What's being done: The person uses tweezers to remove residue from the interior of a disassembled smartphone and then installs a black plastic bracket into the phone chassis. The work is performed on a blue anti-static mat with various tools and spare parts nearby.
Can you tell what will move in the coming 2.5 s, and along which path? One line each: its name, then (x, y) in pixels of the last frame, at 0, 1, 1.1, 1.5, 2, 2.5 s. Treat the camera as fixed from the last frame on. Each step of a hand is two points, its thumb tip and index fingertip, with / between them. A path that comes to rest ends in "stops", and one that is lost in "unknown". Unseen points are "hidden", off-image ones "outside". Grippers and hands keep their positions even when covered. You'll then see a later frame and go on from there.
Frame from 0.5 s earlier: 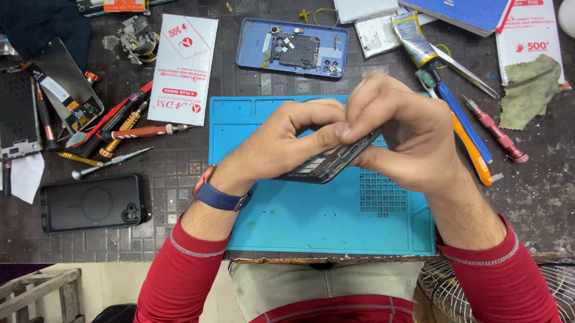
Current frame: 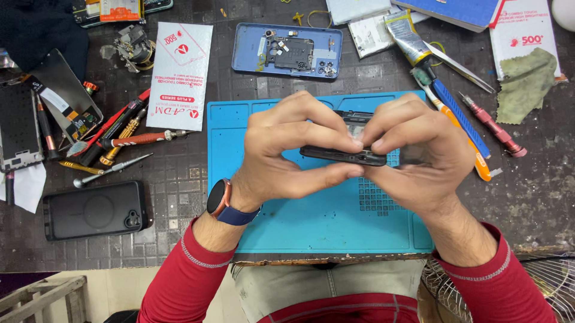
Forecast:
black disassembled smartphone chassis: (350, 145) (356, 146) (356, 145) (347, 134) (373, 127) (369, 121)
left hand: (358, 170)/(353, 142) (365, 171)/(353, 148) (364, 168)/(350, 145) (351, 147)/(340, 124) (349, 128)/(347, 109) (346, 118)/(342, 106)
right hand: (350, 155)/(384, 139) (364, 150)/(384, 146) (362, 153)/(381, 145) (347, 140)/(374, 126) (356, 125)/(377, 117) (353, 124)/(378, 119)

